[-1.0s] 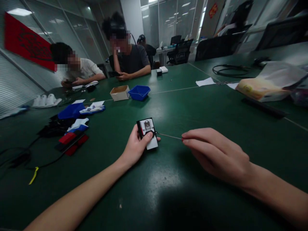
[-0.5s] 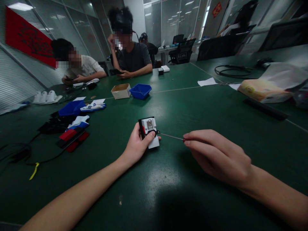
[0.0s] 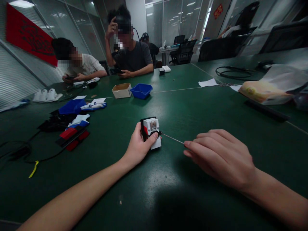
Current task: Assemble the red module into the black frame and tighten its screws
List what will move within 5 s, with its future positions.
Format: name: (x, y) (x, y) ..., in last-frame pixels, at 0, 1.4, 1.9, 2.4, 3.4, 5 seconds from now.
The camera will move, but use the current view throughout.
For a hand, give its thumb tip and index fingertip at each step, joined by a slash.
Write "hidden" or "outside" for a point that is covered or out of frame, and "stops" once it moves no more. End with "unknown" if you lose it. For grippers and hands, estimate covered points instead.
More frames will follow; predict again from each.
small screwdriver: (183, 144) (173, 152) (175, 156) (174, 158) (184, 135) (186, 128)
white and red module: (153, 132) (155, 133) (157, 134) (154, 133) (114, 112) (101, 112)
black frame: (72, 138) (72, 138) (72, 138) (72, 138) (72, 138) (94, 122)
black frame: (144, 127) (146, 128) (148, 128) (145, 127) hidden (100, 110)
left hand: (159, 133)/(152, 126) (161, 135)/(154, 126) (163, 137)/(156, 128) (161, 135)/(154, 126) (116, 117)/(111, 109) (99, 115)/(100, 118)
right hand: (189, 150)/(186, 146) (182, 162)/(176, 163) (183, 166)/(176, 166) (185, 170)/(175, 164) (183, 137)/(179, 136) (185, 131)/(181, 130)

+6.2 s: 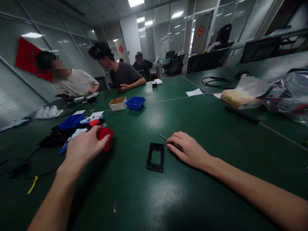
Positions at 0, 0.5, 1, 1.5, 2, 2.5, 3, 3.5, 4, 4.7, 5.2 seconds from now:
red module: (105, 138) (152, 156) (152, 156) (152, 155) (158, 154) (159, 154) (159, 153) (158, 152) (158, 152) (161, 155) (160, 161)
black frame: (155, 157) (168, 163) (172, 162) (172, 151) (175, 154) (158, 159) (159, 156) (159, 156) (160, 156) (161, 158) (160, 161)
left hand: (109, 136)/(100, 133) (141, 143)/(139, 137) (112, 137)/(110, 138) (147, 169)/(152, 147) (163, 171)/(156, 142) (162, 176)/(154, 138) (160, 175)/(155, 138) (161, 173)/(155, 139) (161, 171)/(155, 139) (160, 174)/(157, 141) (158, 179)/(159, 147)
right hand: (169, 146)/(166, 145) (168, 148)/(168, 148) (172, 147)/(175, 149) (173, 138)/(170, 136) (172, 138)/(170, 138) (170, 178)/(161, 172) (169, 176)/(161, 172) (166, 175)/(161, 158) (167, 175)/(163, 160) (164, 175)/(159, 142) (167, 188)/(161, 142)

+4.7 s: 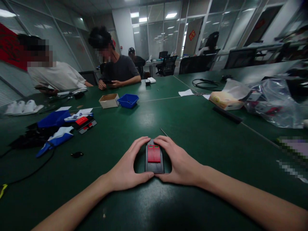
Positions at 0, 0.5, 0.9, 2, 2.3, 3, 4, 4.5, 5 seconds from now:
red module: (154, 154) (153, 161) (150, 157) (155, 212) (154, 212) (151, 155) stops
black frame: (154, 157) (154, 161) (153, 156) (155, 198) (154, 208) (148, 144) stops
small black clamp bracket: (77, 155) (77, 155) (77, 155) (77, 155) (78, 156) (157, 170) (154, 165) (154, 163) (153, 162)
left hand: (153, 174)/(150, 140) (151, 179)/(153, 147) (154, 177)/(150, 154) outside/(161, 196) outside/(157, 202) (154, 181)/(150, 142) (152, 172)/(150, 142) stops
right hand: (157, 175)/(153, 141) (160, 187)/(155, 141) (155, 176)/(151, 151) (86, 166)/(90, 153) (84, 156)/(86, 153) (163, 170)/(165, 169) (158, 165)/(159, 163) (159, 165)/(160, 164) (160, 164)/(159, 166)

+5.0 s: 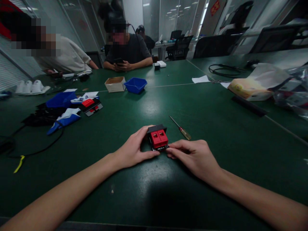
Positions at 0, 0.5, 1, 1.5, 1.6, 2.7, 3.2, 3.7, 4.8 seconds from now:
small screwdriver: (180, 128) (180, 128) (179, 127) (183, 144) (182, 148) (180, 149) (180, 149) (173, 156) (170, 160)
red module: (159, 139) (160, 138) (150, 133) (148, 131) (148, 131) (148, 132) (148, 132) stops
black frame: (156, 129) (158, 128) (144, 125) stops
small black clamp bracket: (161, 148) (162, 148) (151, 136) (149, 135) (149, 135) (149, 135) (149, 136) (151, 136) (152, 138)
left hand: (160, 155)/(157, 127) (163, 151)/(159, 129) (156, 137)/(152, 127) (153, 135)/(149, 126) (154, 134)/(150, 125) (153, 135)/(149, 126) (153, 136)/(149, 127) (154, 137)/(150, 127) (155, 138)/(151, 126)
right hand: (169, 151)/(167, 152) (167, 148)/(165, 140) (180, 134)/(179, 126) (198, 158)/(185, 154) (201, 164)/(186, 159) (189, 161)/(177, 156) (187, 157)/(179, 154) (188, 170)/(175, 169) (178, 174)/(171, 175)

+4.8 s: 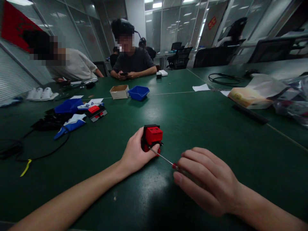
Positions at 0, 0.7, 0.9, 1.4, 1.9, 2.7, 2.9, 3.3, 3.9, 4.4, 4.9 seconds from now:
small screwdriver: (174, 166) (176, 163) (173, 160) (178, 144) (179, 130) (186, 114) (182, 119) (182, 122) stops
red module: (154, 137) (154, 138) (152, 137) (106, 131) (67, 135) (75, 136) stops
white and red module: (97, 114) (97, 114) (97, 114) (97, 114) (97, 114) (97, 114) (97, 114) (97, 114) (100, 112) (129, 121) (150, 140)
black frame: (147, 132) (147, 132) (146, 131) (100, 130) (64, 133) (66, 136) stops
black frame: (95, 112) (95, 112) (95, 112) (95, 112) (95, 112) (95, 100) (114, 113) (160, 144) (172, 151) stops
left hand: (158, 145)/(154, 133) (158, 146)/(154, 133) (157, 144)/(153, 133) (106, 139)/(102, 122) (76, 134)/(64, 125) (102, 103)/(97, 101) unknown
right hand: (182, 180)/(174, 181) (184, 175)/(174, 170) (182, 169)/(173, 165) (186, 153)/(179, 148) (181, 134)/(177, 131) (187, 114)/(184, 114) (184, 120)/(181, 119) (173, 132)/(168, 129) (168, 137)/(164, 138) stops

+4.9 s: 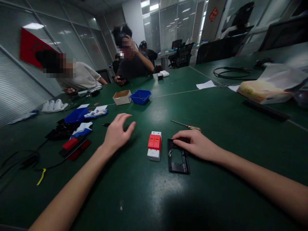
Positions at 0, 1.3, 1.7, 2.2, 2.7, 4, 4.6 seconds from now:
white and red module: (154, 146) (170, 146) (170, 147) (170, 147) (168, 162) (153, 160) (155, 147)
black frame: (179, 157) (167, 151) (170, 150) (170, 151) (162, 159) (146, 151) (149, 139)
small black clamp bracket: (107, 124) hidden hidden hidden hidden hidden (169, 160)
left hand: (135, 126)/(131, 118) (173, 172)/(161, 134) (173, 176)/(161, 131) (172, 172)/(164, 134) (168, 191)/(163, 141) (152, 172)/(157, 143) (161, 165)/(156, 131)
right hand: (174, 142)/(170, 142) (181, 162)/(170, 152) (171, 167)/(166, 142) (172, 167)/(170, 132) (173, 173)/(164, 161) (159, 149)/(158, 143) (173, 152)/(173, 152)

